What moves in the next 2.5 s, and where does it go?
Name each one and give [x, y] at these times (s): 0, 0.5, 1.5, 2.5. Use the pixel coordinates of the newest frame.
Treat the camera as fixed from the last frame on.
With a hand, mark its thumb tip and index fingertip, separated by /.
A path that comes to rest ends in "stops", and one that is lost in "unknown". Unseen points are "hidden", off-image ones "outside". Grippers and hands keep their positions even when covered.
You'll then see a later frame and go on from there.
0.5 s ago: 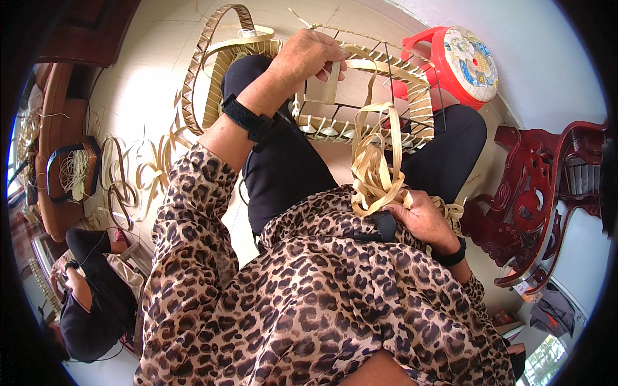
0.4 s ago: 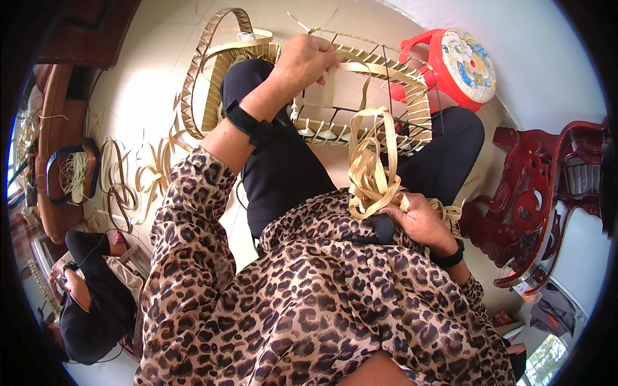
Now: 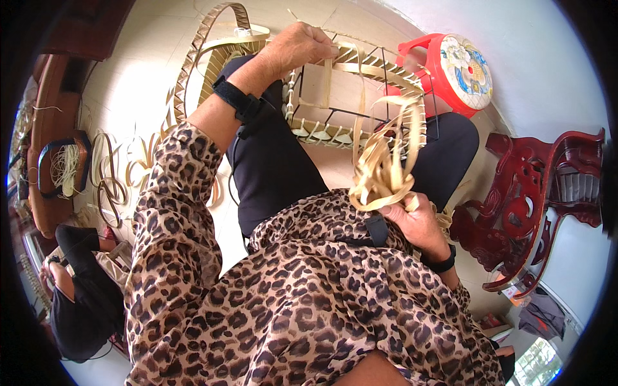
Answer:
partly woven rectangular wire basket frame: [356, 93] [359, 93] [370, 95] [365, 95]
bundle of beige weaving strips: [384, 166] [398, 154] [359, 138] [365, 134]
left hand: [341, 49]/[333, 50] [344, 47]/[338, 46] [360, 44]/[359, 58] [352, 153]/[356, 147]
right hand: [387, 199]/[382, 187] [397, 181]/[392, 172] [381, 143]/[376, 132] [382, 167]/[386, 127]

